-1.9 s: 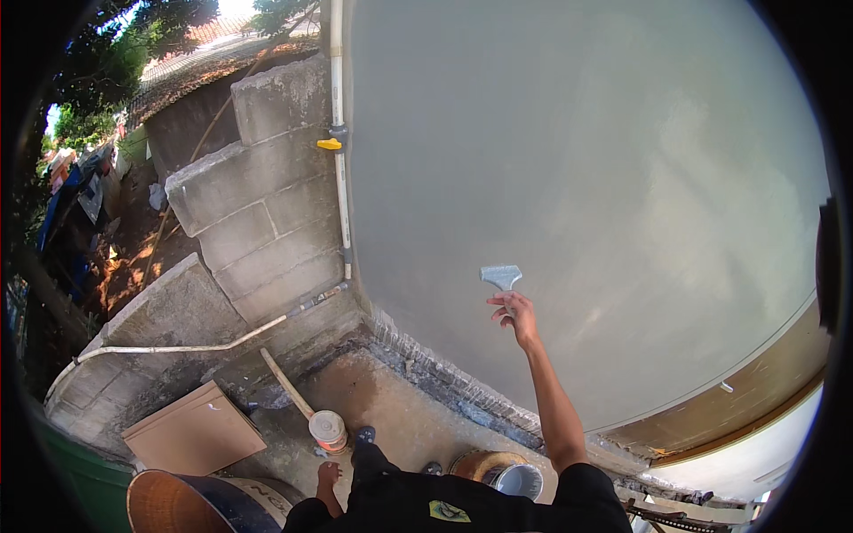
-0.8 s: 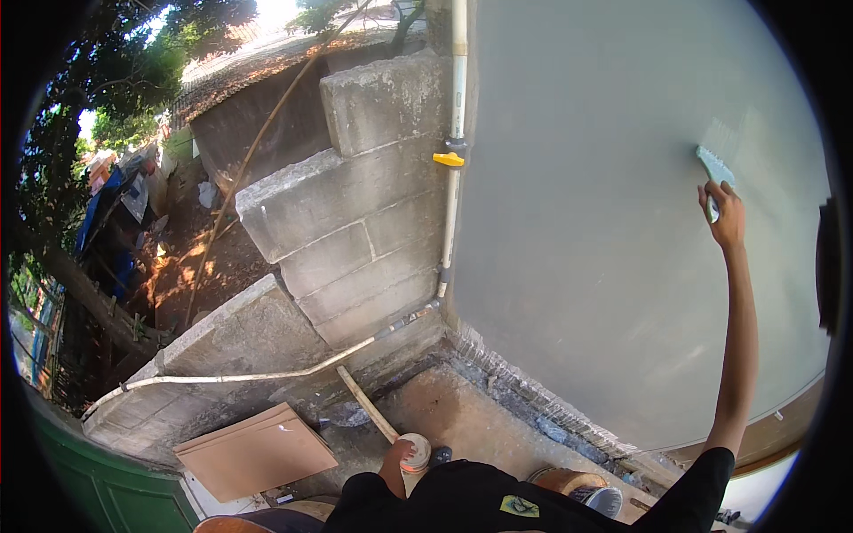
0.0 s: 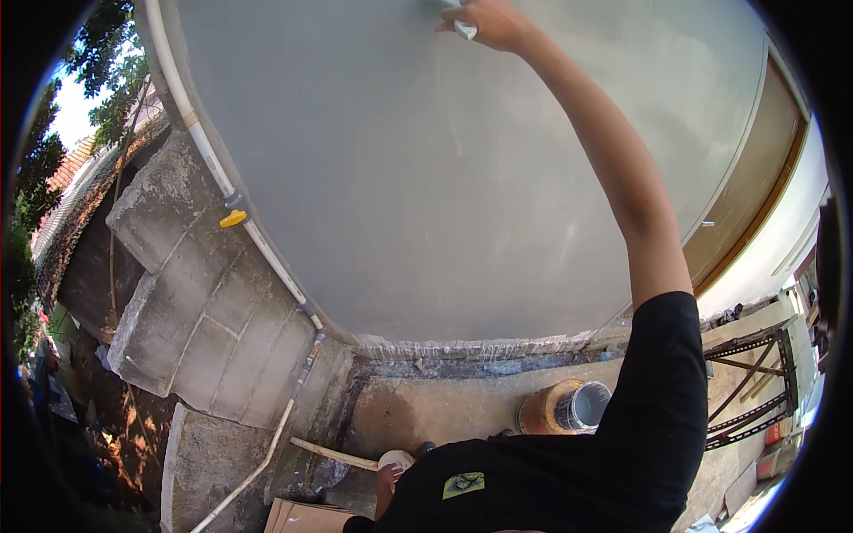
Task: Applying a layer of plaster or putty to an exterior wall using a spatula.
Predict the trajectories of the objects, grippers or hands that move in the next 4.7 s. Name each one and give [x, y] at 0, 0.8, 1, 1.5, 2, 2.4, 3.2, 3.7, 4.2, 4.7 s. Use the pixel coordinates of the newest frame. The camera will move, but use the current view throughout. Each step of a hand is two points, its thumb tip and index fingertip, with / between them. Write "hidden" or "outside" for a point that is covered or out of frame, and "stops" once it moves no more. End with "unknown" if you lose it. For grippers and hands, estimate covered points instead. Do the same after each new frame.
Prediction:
wide paintbrush coated in gray paint: [456, 13] [424, 13] outside [406, 21] [428, 69] outside [448, 179] [464, 64] [451, 175] [473, 152]
left hand: [394, 463]/[398, 462] [395, 469]/[400, 470] [398, 468]/[402, 468] [403, 463]/[403, 461] [401, 456]/[398, 451] [402, 465]/[398, 458] [376, 459]/[379, 459] [381, 476]/[385, 475] [368, 464]/[374, 465] [382, 487]/[384, 483]
right hand: [454, 25]/[451, 23] [421, 39]/[424, 34] [441, 32]/[432, 28] [412, 41]/[423, 37] [433, 101]/[435, 97] [437, 16]/[449, 13] [450, 193]/[459, 190] [465, 101]/[453, 94] [451, 191]/[457, 187] [475, 186]/[466, 180]

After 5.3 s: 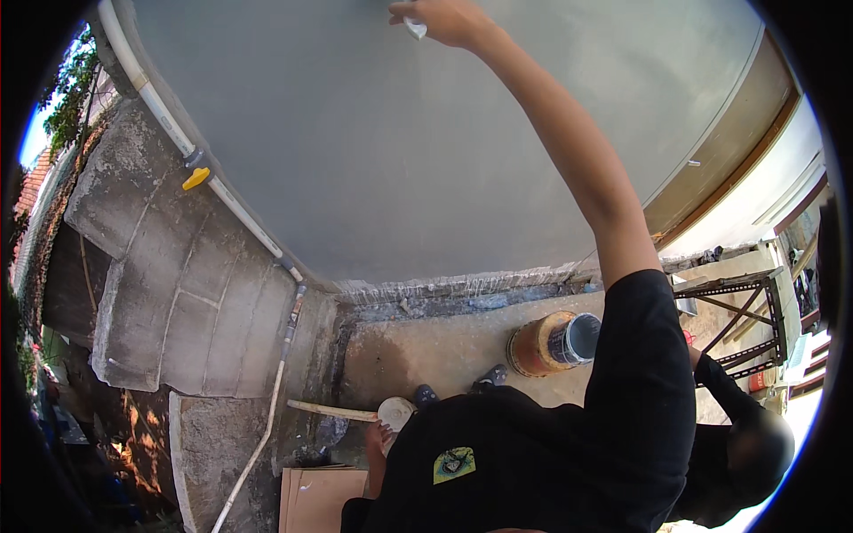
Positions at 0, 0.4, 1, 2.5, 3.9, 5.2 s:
wide paintbrush coated in gray paint: [412, 23] [403, 129] [428, 41] [437, 167] [402, 152] [542, 334]
left hand: [379, 421]/[384, 421] [390, 430]/[394, 427] [373, 430]/[376, 429] [381, 429]/[384, 428] [401, 458]/[407, 459] [383, 415]/[383, 411]
right hand: [411, 26]/[400, 24] [404, 158]/[401, 153] [419, 34]/[413, 29] [439, 189]/[433, 187] [405, 184]/[399, 181] [543, 337]/[542, 340]

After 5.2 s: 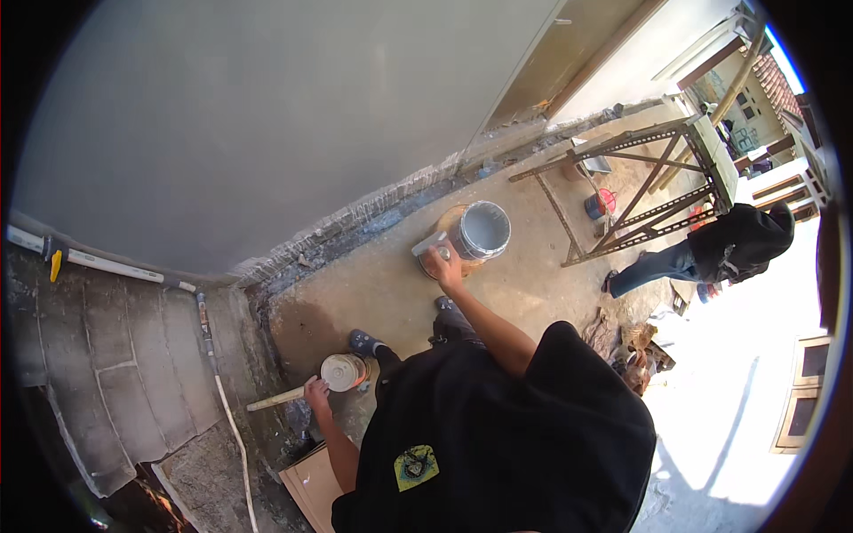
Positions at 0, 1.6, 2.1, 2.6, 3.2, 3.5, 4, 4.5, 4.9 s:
wide paintbrush coated in gray paint: [432, 245] [522, 242] [509, 253] hidden hidden hidden [517, 241] [501, 236] [475, 239]
left hand: [316, 382]/[316, 377] [431, 402]/[434, 401] [409, 210]/[416, 206] [330, 114]/[337, 107] [279, 115]/[284, 106] [282, 133]/[286, 125] [413, 396]/[413, 392] [444, 410]/[442, 408] [448, 434]/[446, 431]
right hand: [434, 248]/[435, 251] [534, 259]/[533, 248] [519, 272]/[522, 267] [502, 187]/[501, 182] [486, 135]/[482, 128] [485, 139]/[480, 133] [524, 256]/[523, 260] [508, 237]/[512, 241] [483, 232]/[484, 234]

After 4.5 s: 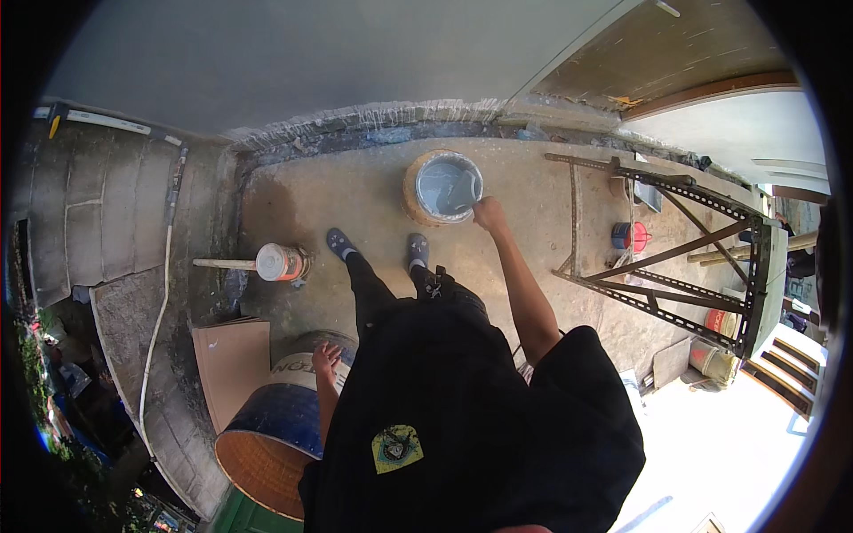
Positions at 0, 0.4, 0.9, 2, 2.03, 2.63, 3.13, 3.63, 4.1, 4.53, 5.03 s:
wide paintbrush coated in gray paint: [462, 199] [437, 190] [440, 178] [467, 207] stops
left hand: [322, 346]/[326, 343] [311, 371]/[315, 366] [303, 367]/[310, 365] [317, 335]/[323, 332] [315, 333]/[321, 330] [332, 346]/[336, 343] [322, 339]/[327, 335] stops
right hand: [469, 204]/[473, 210] [449, 186]/[451, 189] [447, 192]/[450, 182] [474, 233]/[480, 231] [473, 234]/[479, 232] stops

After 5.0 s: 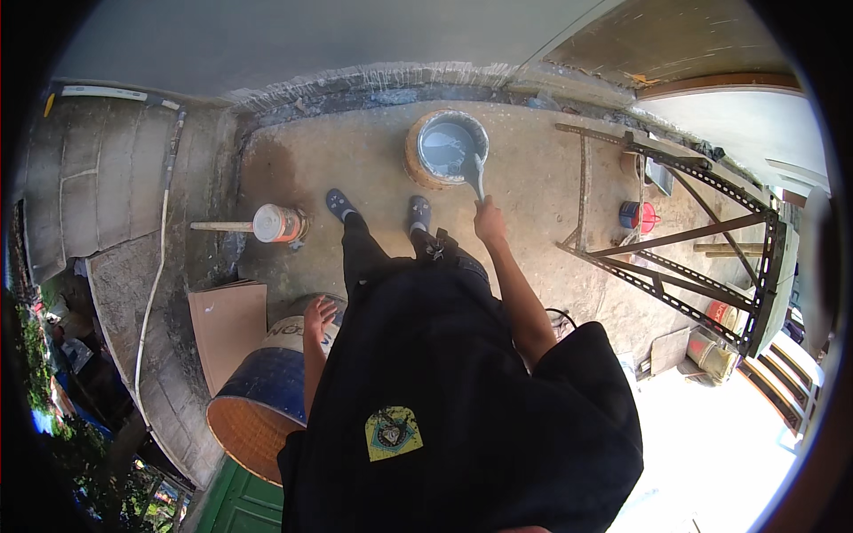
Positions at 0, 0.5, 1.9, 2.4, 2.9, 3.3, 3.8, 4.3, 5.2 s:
wide paintbrush coated in gray paint: [476, 176] [477, 178] [469, 178] [470, 183] [386, 130] [273, 120] [243, 107] [228, 102] [248, 98]
left hand: [317, 298]/[324, 295] [321, 235]/[327, 232] [322, 252]/[326, 249] [299, 292]/[305, 289] [246, 275]/[250, 273] [268, 203]/[272, 201] [268, 162]/[267, 159] [258, 168]/[257, 165] [256, 168]/[258, 164]
right hand: [477, 202]/[485, 205] [477, 203]/[484, 205] [470, 207]/[478, 206] [468, 208]/[475, 211] [386, 150]/[381, 156] [272, 130]/[272, 133] [240, 115]/[240, 115] [225, 115]/[228, 114] [249, 107]/[247, 109]

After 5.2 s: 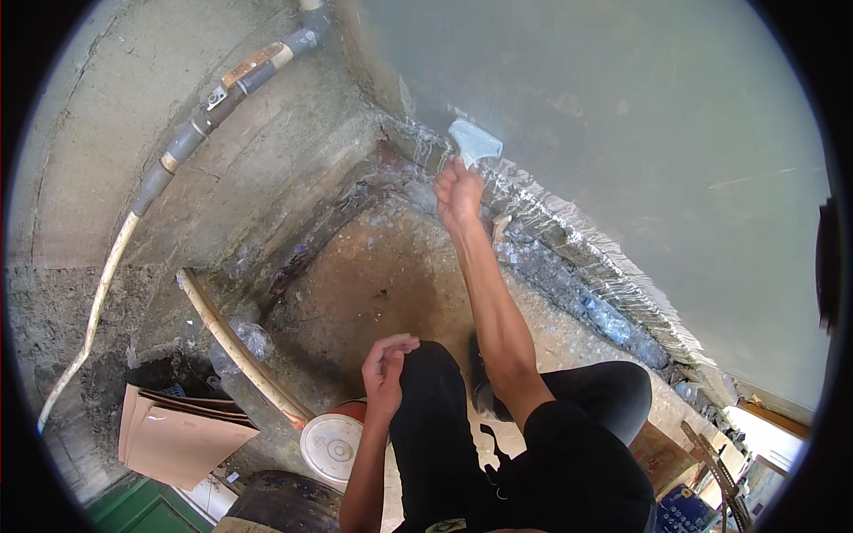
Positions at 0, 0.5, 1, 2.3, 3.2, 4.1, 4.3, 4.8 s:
wide paintbrush coated in gray paint: [473, 145] [460, 133] [596, 197] hidden [592, 284] [611, 255] [598, 254] [523, 179]
left hand: [399, 350]/[406, 338] [385, 355]/[392, 346] [455, 338]/[466, 327] [555, 340]/[558, 335] [551, 368]/[547, 363] [529, 361]/[527, 358] [522, 364]/[518, 361] [547, 374]/[545, 366]
right hand: [456, 162]/[452, 165] [439, 149]/[438, 156] [585, 210]/[571, 207] unknown

